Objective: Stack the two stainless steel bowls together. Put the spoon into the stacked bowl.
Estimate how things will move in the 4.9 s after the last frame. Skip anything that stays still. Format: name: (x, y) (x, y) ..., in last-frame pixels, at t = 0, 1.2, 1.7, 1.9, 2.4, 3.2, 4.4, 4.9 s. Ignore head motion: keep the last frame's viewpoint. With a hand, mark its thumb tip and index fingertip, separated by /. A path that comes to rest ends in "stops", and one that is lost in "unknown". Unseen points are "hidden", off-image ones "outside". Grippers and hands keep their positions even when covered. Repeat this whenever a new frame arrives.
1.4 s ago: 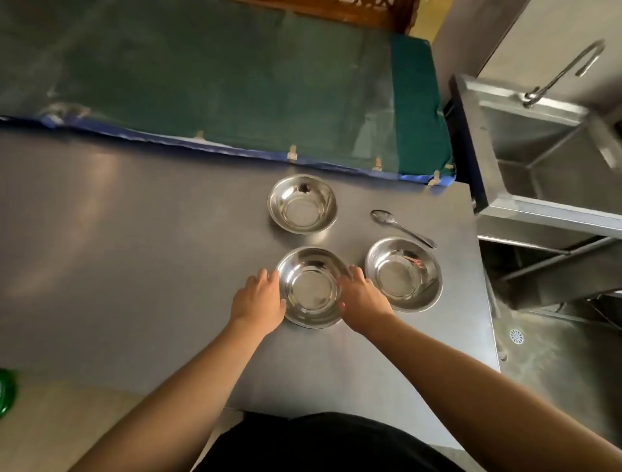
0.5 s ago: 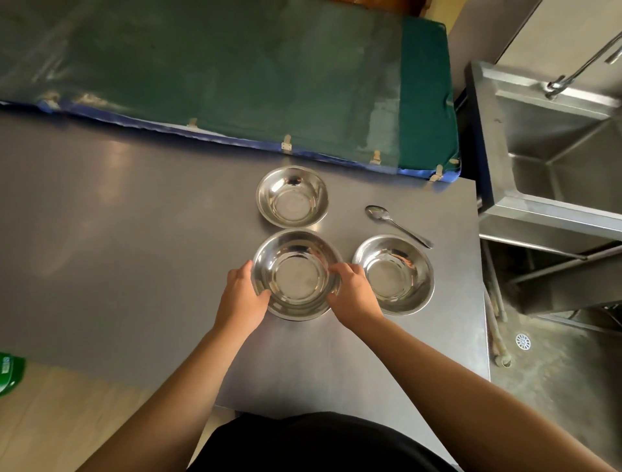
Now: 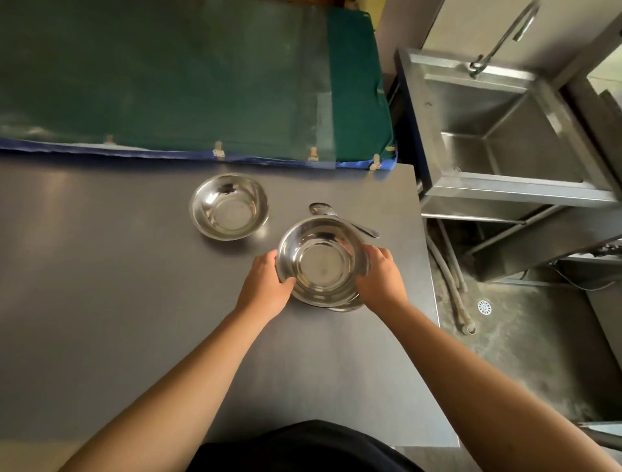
stainless steel bowl: (323, 261) (341, 270) (311, 266) (279, 250) (230, 208) (229, 208) (271, 239) (284, 270)
stainless steel bowl: (340, 304) (340, 304) (310, 266) (274, 250) hidden hidden hidden hidden
metal spoon: (340, 218) (340, 218) (340, 218) (340, 218) (340, 218) (340, 218) (334, 235) (329, 270)
left hand: (295, 280)/(283, 256) (317, 274)/(301, 254) (288, 261)/(280, 253) (252, 244)/(247, 238) (189, 208)/(194, 202) (189, 217)/(194, 201) (242, 256)/(237, 233) (252, 286)/(251, 263)
right hand: (365, 274)/(361, 248) (373, 285)/(374, 267) (346, 277)/(346, 260) (316, 258)/(316, 241) (270, 215)/(269, 196) (266, 209)/(264, 198) (347, 236)/(344, 237) (339, 279)/(340, 278)

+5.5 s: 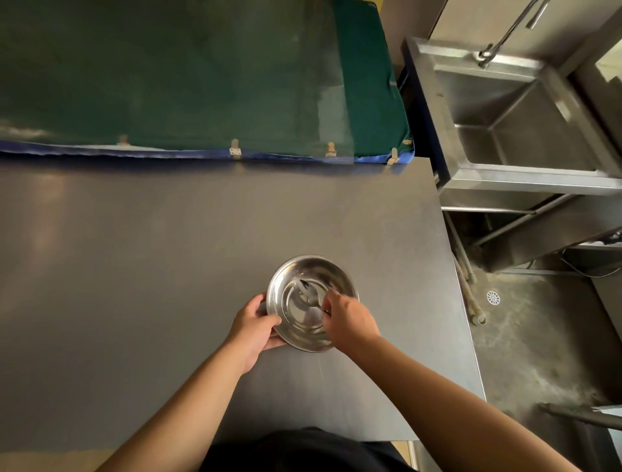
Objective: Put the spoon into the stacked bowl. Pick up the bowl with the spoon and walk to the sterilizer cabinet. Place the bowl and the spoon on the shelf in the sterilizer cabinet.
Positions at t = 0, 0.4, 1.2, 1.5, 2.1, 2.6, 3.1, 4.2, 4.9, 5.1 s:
stainless steel bowl: (311, 303) (296, 312) (260, 353) (312, 374) outside outside hidden hidden hidden hidden
metal spoon: (317, 303) (300, 317) (269, 377) (324, 408) outside hidden hidden hidden hidden hidden
left hand: (280, 320)/(268, 293) (262, 332)/(253, 304) (214, 368)/(213, 331) (260, 360)/(270, 353) outside outside unknown
right hand: (323, 309)/(326, 309) (306, 315)/(311, 310) (311, 371)/(315, 353) (364, 401)/(368, 382) outside unknown

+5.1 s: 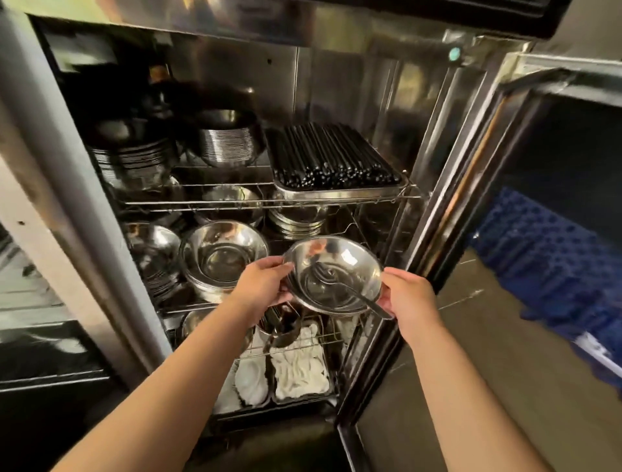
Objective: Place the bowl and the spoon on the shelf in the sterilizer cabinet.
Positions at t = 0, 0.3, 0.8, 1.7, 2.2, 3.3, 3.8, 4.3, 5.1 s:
stainless steel bowl: (332, 274) (336, 265) (336, 256) (331, 260) stops
metal spoon: (349, 289) (349, 276) (344, 264) (338, 265) (331, 260) (303, 312) (293, 323) (283, 329) hidden
left hand: (291, 266)/(295, 263) (303, 260)/(299, 259) (314, 257)/(302, 253) (309, 280)/(297, 264) (268, 327)/(250, 302) (265, 329)/(250, 294) (277, 331)/(260, 293) (279, 328)/(261, 298) (290, 318)/(270, 296)
right hand: (379, 279)/(382, 271) (373, 258)/(374, 256) (360, 249)/(362, 252) (348, 258)/(354, 248) (336, 267)/(335, 255) (318, 315)/(308, 313) (307, 330)/(303, 330) (294, 328)/(301, 330) (301, 314)/(300, 309)

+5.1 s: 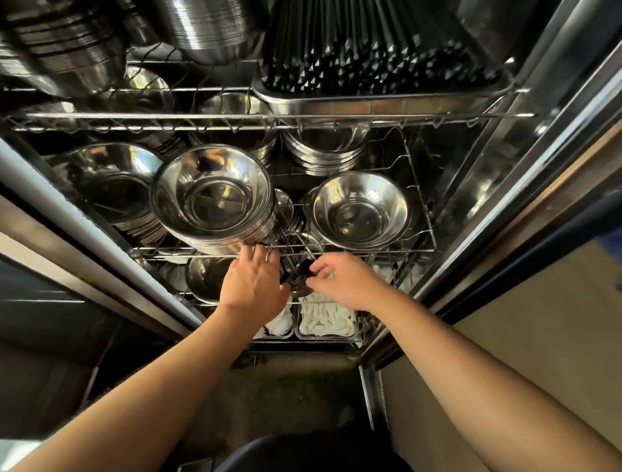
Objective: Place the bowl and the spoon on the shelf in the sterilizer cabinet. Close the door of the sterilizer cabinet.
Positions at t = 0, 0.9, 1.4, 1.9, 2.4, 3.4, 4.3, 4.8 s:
stainless steel bowl: (359, 210) (343, 212) (334, 214) (323, 214) stops
glass sterilizer cabinet door with metal frame: (539, 331) (539, 331) (539, 331) (539, 331) (539, 331) (539, 331) (539, 331) outside
left hand: (292, 281)/(271, 250) (342, 249)/(307, 209) (312, 268)/(283, 230) (303, 280)/(274, 243) (319, 256)/(292, 218) (291, 245)/(274, 212) unknown
right hand: (306, 279)/(308, 269) (345, 259)/(380, 195) (337, 260)/(374, 189) (324, 260)/(363, 191) (331, 209)/(369, 181) (321, 202)/(333, 183) unknown

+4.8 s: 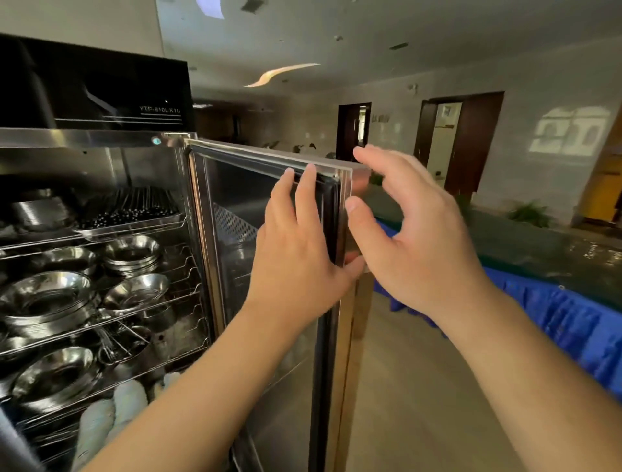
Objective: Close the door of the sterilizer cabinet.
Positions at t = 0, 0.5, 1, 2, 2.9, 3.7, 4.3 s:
glass sterilizer cabinet door with metal frame: (272, 316) (248, 347) (132, 364) (45, 296) (50, 266) (56, 261) (67, 272)
left hand: (371, 243)/(306, 170) (303, 268)/(234, 177) (50, 309)/outside outside outside outside outside
right hand: (353, 199)/(356, 148) (322, 247)/(291, 186) (136, 390)/(162, 319) outside outside outside outside

